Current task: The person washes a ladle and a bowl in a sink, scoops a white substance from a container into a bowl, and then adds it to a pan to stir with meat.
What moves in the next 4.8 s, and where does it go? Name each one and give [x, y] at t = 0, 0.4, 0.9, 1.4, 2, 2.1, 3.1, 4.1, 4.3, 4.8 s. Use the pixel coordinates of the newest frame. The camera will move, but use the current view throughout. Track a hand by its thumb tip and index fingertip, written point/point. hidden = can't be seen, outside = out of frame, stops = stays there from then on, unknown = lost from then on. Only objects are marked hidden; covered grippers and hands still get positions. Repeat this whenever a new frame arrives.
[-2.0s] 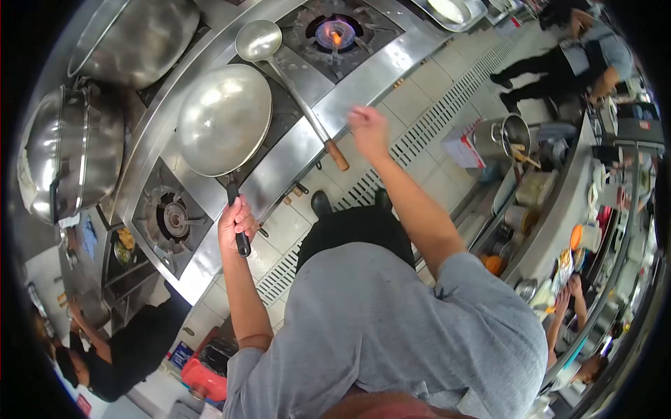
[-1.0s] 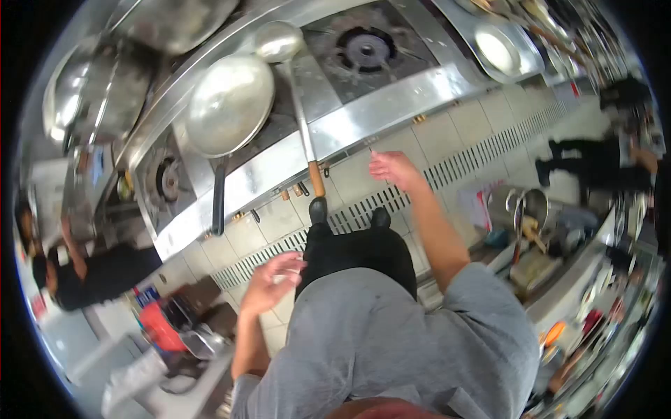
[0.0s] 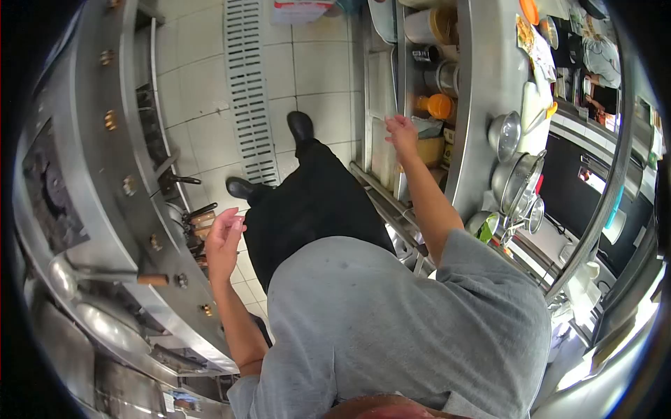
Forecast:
plastic container with yellow lid: [430, 26] [430, 26] [430, 26] [430, 26] [430, 26] [430, 26] [432, 34] [374, 24] [362, 22] [350, 14]
clear plastic tub of white paste: hidden hidden hidden hidden hidden hidden [449, 54] [447, 41] [449, 42] [414, 30]
round blue lid: hidden hidden hidden hidden hidden hidden hidden [472, 39] [475, 37] [440, 25]
left hand: [237, 222]/[236, 210] [266, 185]/[264, 177] [266, 172]/[263, 165] [282, 140]/[275, 130] [389, 57]/[382, 41] [389, 54]/[385, 38] [432, 34]/[442, 22] [351, 30]/[360, 17] [337, 30]/[345, 16] [325, 22]/[331, 8]
right hand: [386, 117]/[393, 116] [385, 132]/[395, 127] [376, 151]/[385, 146] [381, 117]/[390, 114] [413, 61]/[413, 64] [413, 58]/[414, 61] [424, 80]/[413, 80] [465, 33]/[488, 44] [474, 32]/[492, 38] [424, 30]/[443, 38]

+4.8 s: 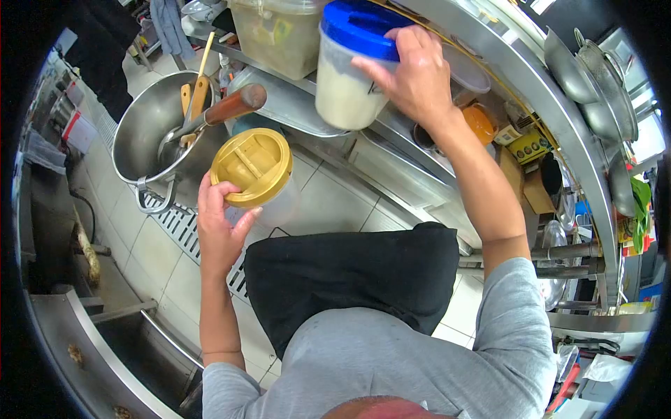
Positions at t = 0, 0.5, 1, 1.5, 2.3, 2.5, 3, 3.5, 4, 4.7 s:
plastic container with yellow lid: [255, 174] [269, 140] [382, 62] outside hidden hidden hidden hidden hidden hidden
clear plastic tub of white paste: [353, 82] [380, 211] [380, 251] [378, 176] hidden hidden hidden hidden hidden hidden
round blue lid: [367, 28] [424, 151] [426, 211] [434, 95] hidden hidden hidden hidden hidden hidden
left hand: [256, 211]/[235, 187] [274, 176]/[255, 149] [376, 69]/[358, 46] [314, 135]/[328, 136] unknown
right hand: [362, 63]/[395, 41] [436, 244]/[478, 185] [424, 287]/[459, 248] [468, 200]/[493, 129] unknown

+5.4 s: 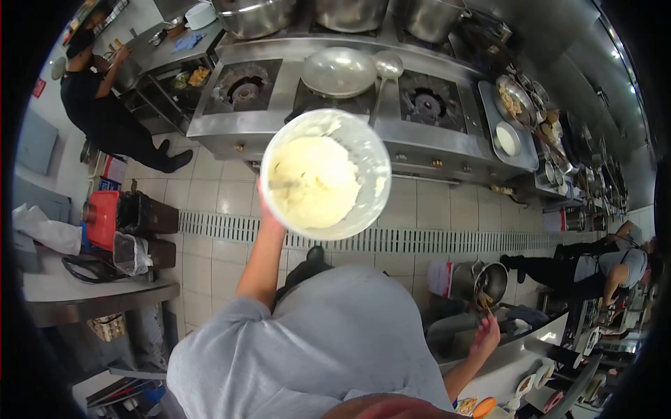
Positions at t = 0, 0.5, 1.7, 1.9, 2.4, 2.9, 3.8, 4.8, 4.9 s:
steel frying pan with black handle: [339, 72] [339, 72] [339, 72] [314, 67] [265, 81] [292, 61] [314, 69] stops
clear plastic tub of white paste: [325, 175] [158, 183] [138, 230] [137, 231] [142, 216] [136, 177] [203, 132] [203, 122] [205, 125]
metal spoon: [284, 184] [284, 184] [284, 184] [284, 184] [284, 184] [284, 184] [284, 184] [214, 131] [212, 125]
left hand: [263, 171]/[290, 157] [145, 193]/[162, 176] [135, 261]/[141, 235] [133, 265]/[138, 239] [131, 245]/[138, 225] [133, 187]/[151, 164] [164, 152]/[179, 136] [167, 138]/[185, 123] [168, 141]/[185, 125]
right hand: [495, 319]/[492, 318] [239, 94]/[230, 100] [269, 86]/[258, 97] [275, 91]/[274, 97] [289, 121]/[301, 119] [289, 106]/[294, 110] [322, 92]/[328, 97] [169, 104]/[173, 102] [173, 95]/[177, 92]

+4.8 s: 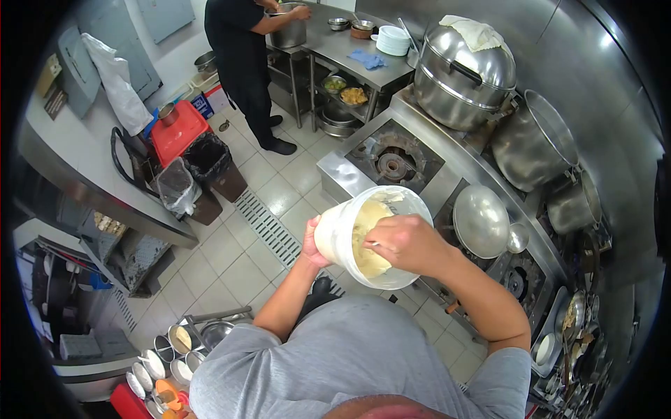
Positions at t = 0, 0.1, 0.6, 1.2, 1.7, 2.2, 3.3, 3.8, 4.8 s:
clear plastic tub of white paste: [369, 237] [368, 240] [376, 232] [388, 234] [391, 229] [439, 202] [382, 212] [398, 227] [490, 318]
metal spoon: [369, 244] [373, 241] [412, 238] [411, 263] [423, 249] [493, 220] [489, 239] [514, 230] [492, 329]
dollop of white paste: hidden hidden hidden hidden [389, 232] [469, 203] [474, 230] stops
left hand: [316, 216]/[347, 212] [314, 216]/[343, 212] [321, 213]/[349, 206] [333, 208]/[359, 204] [343, 205]/[363, 201] [395, 184]/[412, 186] [339, 198]/[355, 192] [342, 215]/[366, 210] [480, 312]/[479, 336]
right hand: [371, 247]/[377, 245] [388, 247]/[395, 246] [434, 256]/[436, 254] [431, 275]/[430, 275] [459, 262]/[449, 263] [515, 241]/[510, 239] [495, 251]/[496, 249] [529, 246]/[528, 243] outside

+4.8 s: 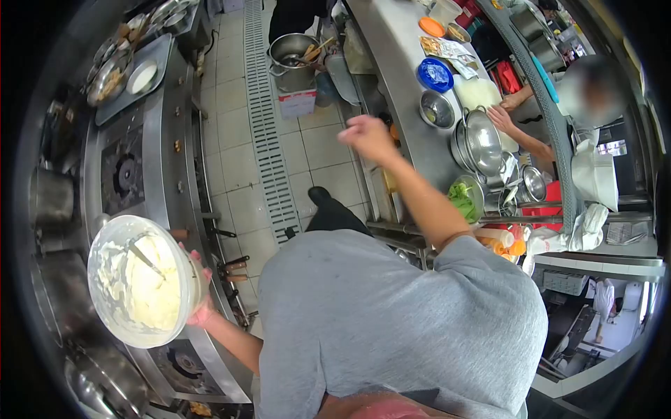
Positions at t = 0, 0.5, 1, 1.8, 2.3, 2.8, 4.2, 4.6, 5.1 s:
clear plastic tub of white paste: [145, 281] [182, 175] [210, 120] [238, 130] [227, 132] [188, 169] [303, 132] [350, 97] [373, 95]
round blue lid: [435, 74] [445, 67] [427, 49] [221, 59] [157, 98] [136, 172] [325, 98] [363, 78] [376, 82]
left hand: [155, 303]/[163, 252] [206, 162]/[230, 130] [218, 114]/[247, 93] [187, 155]/[204, 122] [187, 157]/[205, 131] [155, 222]/[161, 194] [291, 114]/[304, 124] [344, 70]/[342, 82] [372, 65]/[372, 73]
right hand: [342, 136]/[351, 128] [439, 79]/[439, 80] [429, 62]/[431, 61] [280, 14]/[263, 24] [215, 149]/[166, 43] [170, 202]/[107, 118] [337, 109]/[337, 104] [365, 89]/[370, 88] [389, 92]/[386, 93]

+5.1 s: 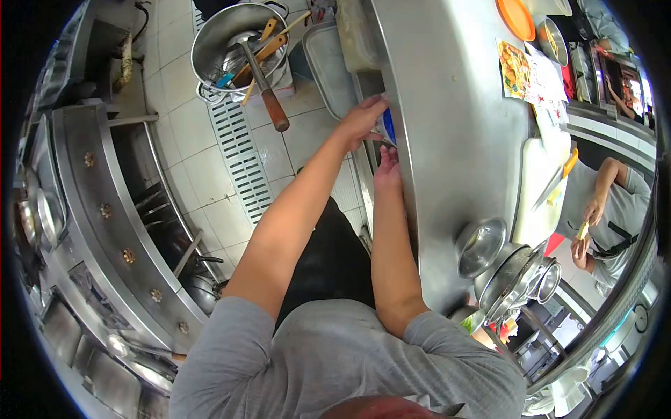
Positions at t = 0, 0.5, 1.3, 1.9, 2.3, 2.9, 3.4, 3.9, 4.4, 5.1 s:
small steel bowl: [481, 247] [481, 247] [481, 247] [483, 230] [247, 366] outside outside outside outside outside
left hand: [387, 99]/[383, 97] [272, 203]/[275, 207] [265, 358]/[262, 349] [314, 367]/[306, 363] [307, 393]/[315, 384] outside outside outside outside outside
right hand: [410, 147]/[403, 144] [298, 185]/[303, 190] [441, 207]/[435, 192] [452, 190]/[449, 180] [251, 360]/[243, 355] outside outside outside outside outside

